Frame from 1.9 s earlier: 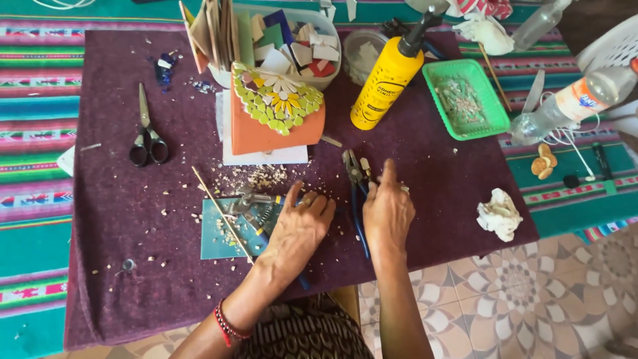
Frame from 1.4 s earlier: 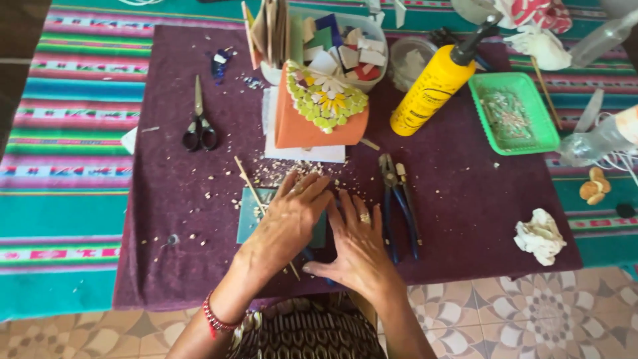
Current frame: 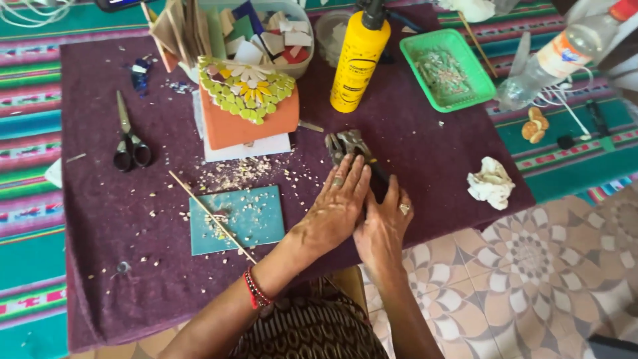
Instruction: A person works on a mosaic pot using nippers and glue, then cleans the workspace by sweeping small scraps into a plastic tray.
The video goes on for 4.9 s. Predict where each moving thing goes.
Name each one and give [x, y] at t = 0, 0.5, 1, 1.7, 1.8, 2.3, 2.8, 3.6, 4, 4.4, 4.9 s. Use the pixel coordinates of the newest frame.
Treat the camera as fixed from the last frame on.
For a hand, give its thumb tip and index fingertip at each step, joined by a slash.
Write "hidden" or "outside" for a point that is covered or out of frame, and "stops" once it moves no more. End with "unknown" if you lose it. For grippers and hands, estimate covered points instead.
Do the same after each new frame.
teal rectangular tile: [236, 220] [236, 220] [236, 220] [259, 206] [266, 196] [274, 184] [275, 180] [275, 179] [277, 173] [279, 174] [290, 157]
left hand: [354, 203]/[368, 170] [341, 208]/[349, 172] [306, 218]/[310, 180] [278, 238]/[272, 176] [281, 231]/[273, 162] [236, 184]/[255, 168] [239, 182]/[244, 171] [233, 188]/[243, 164] [240, 190]/[250, 171] [248, 188]/[254, 171] [243, 177]/[254, 163]
right hand: [359, 211]/[365, 188] [329, 146]/[321, 132] [315, 191]/[294, 166] [291, 235]/[270, 171] [304, 223]/[272, 159] [312, 199]/[295, 148] [316, 168]/[297, 150] [311, 173]/[300, 155] [308, 168]/[301, 159] [296, 168]/[302, 147] [259, 204]/[262, 160]

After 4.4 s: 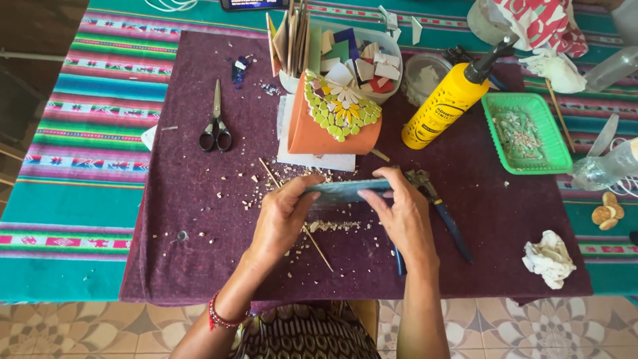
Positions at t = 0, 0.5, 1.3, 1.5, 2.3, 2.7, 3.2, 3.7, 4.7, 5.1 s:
teal rectangular tile: [344, 189] [358, 177] [342, 184] [349, 184] [364, 189] [356, 198] [373, 212] [362, 195] [325, 194] [277, 188]
left hand: [315, 195]/[326, 181] [315, 184]/[327, 174] [377, 224]/[368, 182] [355, 234]/[377, 205] [388, 261]/[356, 185] [389, 270]/[387, 191] [354, 248]/[370, 197] [357, 239]/[332, 177] [333, 241]/[319, 209] [299, 220]/[279, 198]
right hand: [365, 189]/[374, 171] [318, 212]/[337, 174] [395, 193]/[403, 178] [403, 189]/[410, 176] [418, 193]/[427, 180] [409, 196]/[416, 181] [417, 189]/[418, 179] [345, 227]/[361, 185] [327, 236]/[325, 226] [304, 199]/[300, 189]

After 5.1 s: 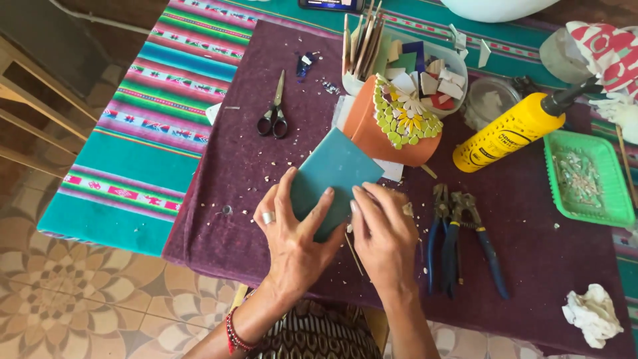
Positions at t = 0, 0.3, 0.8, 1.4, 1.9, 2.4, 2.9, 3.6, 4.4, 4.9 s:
teal rectangular tile: [333, 182] [307, 195] [273, 181] [260, 158] [254, 165] stops
thin wooden skewer: [354, 254] [354, 254] [354, 254] [338, 196] [364, 187] [370, 189] [416, 275] [454, 206] [448, 214] [449, 211]
left hand: [343, 218]/[332, 193] [322, 238]/[314, 199] [299, 214]/[274, 185] [285, 181]/[260, 160] [364, 189]/[367, 187] [371, 188]/[385, 185] [413, 278]/[421, 287] [421, 248]/[450, 238] [425, 238]/[421, 220] [462, 248]/[456, 247]
right hand: [357, 198]/[355, 188] [349, 227]/[313, 198] [318, 193]/[299, 169] [344, 208]/[344, 201] [368, 206]/[362, 189] [362, 207]/[360, 204] [414, 190]/[413, 174] [446, 209]/[454, 198] [439, 210]/[449, 199] [469, 223]/[470, 215]

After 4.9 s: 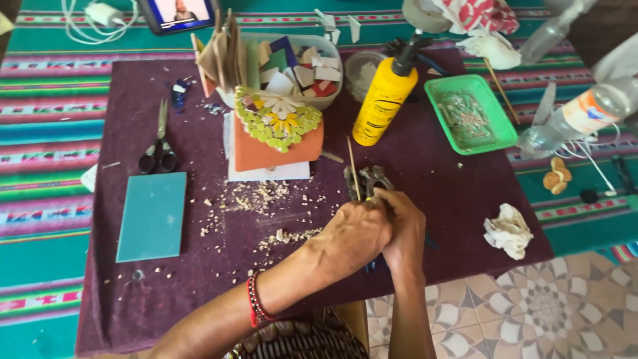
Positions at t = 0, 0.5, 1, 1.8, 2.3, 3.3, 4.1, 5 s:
crumpled white tissue: [508, 231] [508, 231] [532, 232] [323, 180] [299, 197] [258, 186] [242, 210] [170, 206]
left hand: [372, 225]/[371, 224] [411, 250]/[406, 260] [497, 234]/[521, 230] [256, 241]/[275, 233] [283, 239]/[280, 228] [252, 242]/[257, 228] [237, 239]/[243, 220] [168, 270]/[166, 254]
right hand: [375, 198]/[375, 189] [410, 241]/[412, 220] [513, 258]/[528, 230] [340, 188]/[333, 166] [318, 203]/[306, 192] [285, 197]/[268, 180] [275, 207]/[252, 207] [207, 195]/[182, 199]

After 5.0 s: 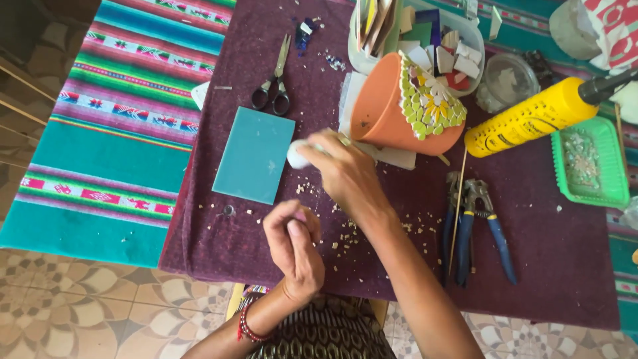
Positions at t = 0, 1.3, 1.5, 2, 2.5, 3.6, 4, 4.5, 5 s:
crumpled white tissue: [298, 155] [368, 184] [401, 183] [398, 202] [426, 210] [389, 185] [382, 191] [377, 188] [400, 197]
left hand: [293, 223]/[297, 207] [327, 188]/[342, 170] [323, 187]/[339, 174] [359, 205]/[372, 212] [371, 212]/[372, 207] [389, 212]/[409, 196] [392, 219]/[405, 211] [382, 211]/[396, 213] [391, 234]/[415, 220]
right hand: [324, 154]/[299, 149] [388, 199]/[370, 191] [413, 208]/[406, 186] [411, 225]/[410, 201] [432, 233]/[435, 211] [398, 218]/[403, 190] [398, 244]/[430, 182] [392, 224]/[384, 198] [415, 236]/[438, 197]

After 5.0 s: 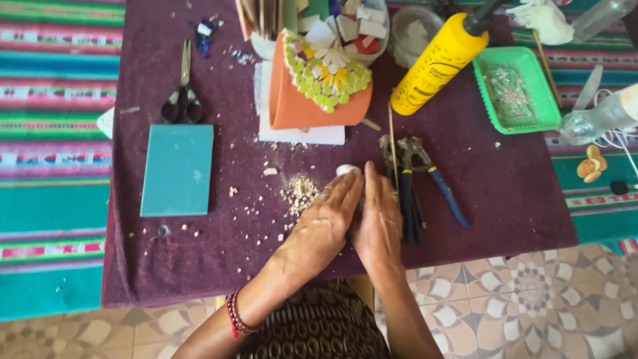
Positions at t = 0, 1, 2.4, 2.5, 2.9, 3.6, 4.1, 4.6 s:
crumpled white tissue: [347, 173] [335, 174] [355, 175] [366, 175] [355, 182] [389, 194] [323, 148] [276, 151]
green plastic tray: [515, 90] [519, 106] [266, 246] [275, 261] [288, 276] [289, 308] [286, 300] [297, 331]
left hand: [326, 211]/[347, 192] [489, 132]/[502, 132] [268, 290]/[261, 259] [279, 309]/[273, 282] [284, 317]/[279, 284] [275, 358]/[263, 304] [264, 350]/[262, 311] outside/[274, 322]
right hand: [360, 207]/[370, 164] [492, 147]/[499, 139] [353, 200]/[351, 176] [370, 194]/[362, 176] [367, 205]/[352, 188] [402, 222]/[388, 198] [329, 171]/[314, 153] [288, 166]/[265, 148]

